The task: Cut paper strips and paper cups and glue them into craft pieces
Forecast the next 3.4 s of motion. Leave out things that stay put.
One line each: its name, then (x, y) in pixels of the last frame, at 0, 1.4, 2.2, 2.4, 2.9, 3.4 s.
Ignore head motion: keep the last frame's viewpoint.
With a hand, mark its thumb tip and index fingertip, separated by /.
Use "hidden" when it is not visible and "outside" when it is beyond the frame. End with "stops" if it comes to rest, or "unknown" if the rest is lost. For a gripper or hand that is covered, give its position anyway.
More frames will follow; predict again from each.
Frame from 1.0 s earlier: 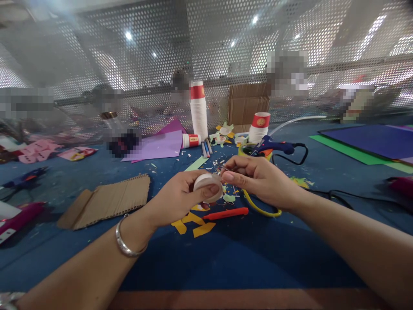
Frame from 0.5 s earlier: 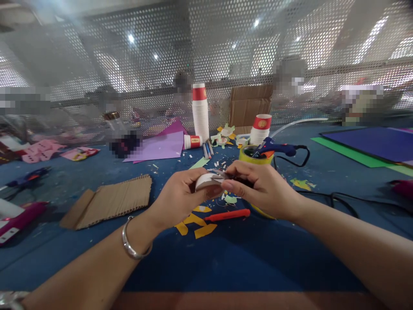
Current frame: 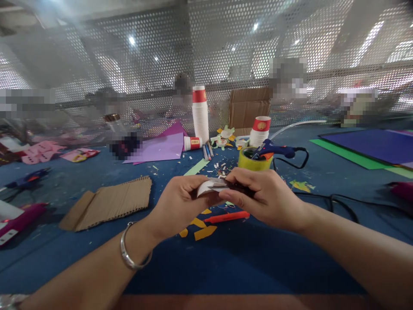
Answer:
white paper cup bottom: (211, 187) (208, 185) (211, 181) (210, 177) (201, 167) (195, 163)
scissors with yellow and red handles: (237, 187) (247, 197) (246, 192) (247, 192) (229, 193) (231, 190)
left hand: (225, 202)/(223, 198) (224, 195)/(215, 180) (228, 205)/(213, 169) (225, 196)/(213, 169) (208, 174)/(206, 166) (201, 167)/(200, 161)
right hand: (219, 195)/(233, 197) (225, 168)/(234, 183) (221, 176)/(231, 185) (221, 172)/(232, 182) (226, 199)/(228, 195) (230, 195)/(232, 190)

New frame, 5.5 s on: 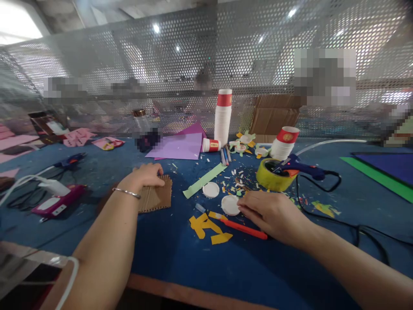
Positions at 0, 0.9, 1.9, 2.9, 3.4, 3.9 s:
scissors with yellow and red handles: (248, 198) (248, 198) (265, 209) (257, 194) (261, 193) (266, 193)
corrugated cardboard sheet: hidden (149, 207) (189, 213) (186, 202) (234, 218) (199, 200)
right hand: (243, 206)/(239, 209) (244, 204)/(241, 208) (273, 204)/(275, 210) (253, 192)/(249, 186) unknown

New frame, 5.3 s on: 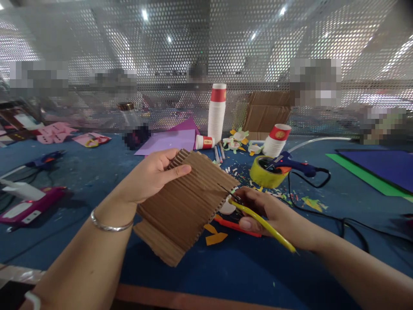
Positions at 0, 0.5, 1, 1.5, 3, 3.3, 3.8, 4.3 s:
scissors with yellow and red handles: (248, 213) (250, 213) (254, 215) (253, 215) (255, 215) (257, 215) (261, 218) (265, 221)
corrugated cardboard sheet: (186, 205) (189, 204) (190, 208) (194, 211) (197, 210) (202, 213) (209, 218) (212, 227)
left hand: (194, 167)/(199, 162) (198, 169)/(203, 166) (200, 170)/(203, 168) (204, 175)/(210, 170) (210, 171)/(207, 169) (213, 174)/(214, 168) (219, 180)/(217, 170) (223, 186)/(219, 178)
right hand: (235, 223)/(232, 211) (234, 220)/(234, 213) (233, 220)/(250, 224) (232, 215)/(251, 224) (232, 215)/(242, 217) (243, 216)/(245, 222) (247, 215)/(262, 227) (250, 214)/(248, 217)

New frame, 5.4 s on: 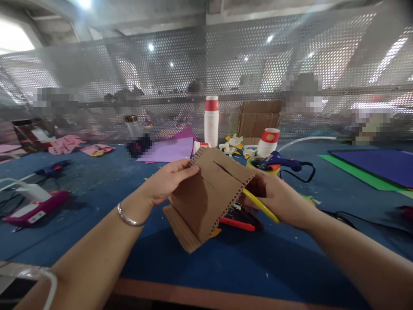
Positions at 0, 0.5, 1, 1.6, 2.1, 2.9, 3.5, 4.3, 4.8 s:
scissors with yellow and red handles: (250, 196) (251, 204) (253, 210) (257, 213) (259, 214) (264, 219) (268, 223) (257, 209) (255, 207)
corrugated cardboard sheet: (205, 196) (204, 192) (205, 196) (208, 201) (209, 207) (213, 213) (218, 215) (217, 216) (214, 219)
left hand: (201, 168)/(205, 168) (202, 161)/(198, 167) (206, 167)/(194, 173) (210, 172)/(195, 177) (215, 176)/(197, 182) (219, 180)/(201, 185) (224, 184)/(205, 188) (224, 187)/(214, 184) (226, 189)/(222, 182)
right hand: (240, 203)/(237, 188) (234, 201)/(239, 197) (235, 202)/(233, 200) (246, 203)/(251, 208) (241, 202)/(249, 208) (242, 200)/(248, 210) (242, 200)/(252, 209) (245, 198)/(243, 205) (243, 199)/(240, 203)

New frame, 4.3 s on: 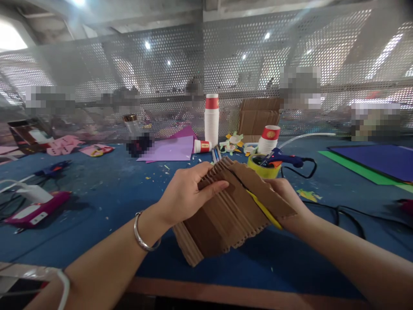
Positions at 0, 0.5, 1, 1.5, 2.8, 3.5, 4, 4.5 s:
scissors with yellow and red handles: (259, 205) (258, 203) (257, 190) (256, 178) (293, 165) (256, 175) (253, 182) (254, 184)
corrugated cardboard sheet: (221, 213) (218, 215) (194, 218) (173, 205) (214, 142) (175, 117) (187, 121) (190, 125)
small cardboard strip: hidden hidden (255, 191) (217, 197) (245, 175) (216, 158) (217, 170) (218, 172)
left hand: (228, 184)/(217, 182) (229, 186)/(225, 179) (214, 182)/(208, 177) (196, 182)/(197, 174) (223, 172)/(242, 168) (202, 152)/(206, 140) (206, 158)/(213, 149) (205, 158)/(211, 151)

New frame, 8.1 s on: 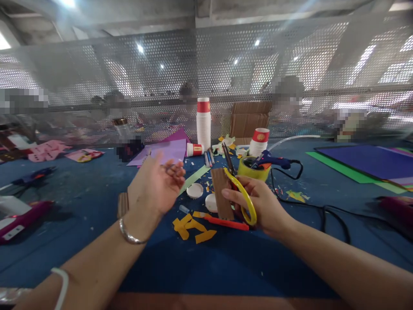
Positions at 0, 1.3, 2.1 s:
scissors with yellow and red handles: (237, 184) (231, 194) (233, 197)
small cardboard strip: (222, 194) (210, 173) (212, 177)
left hand: (161, 154)/(173, 162) (208, 176)/(212, 179) (210, 180)/(213, 185)
right hand: (219, 191)/(228, 192) (215, 204)/(219, 200) (215, 199)/(238, 214)

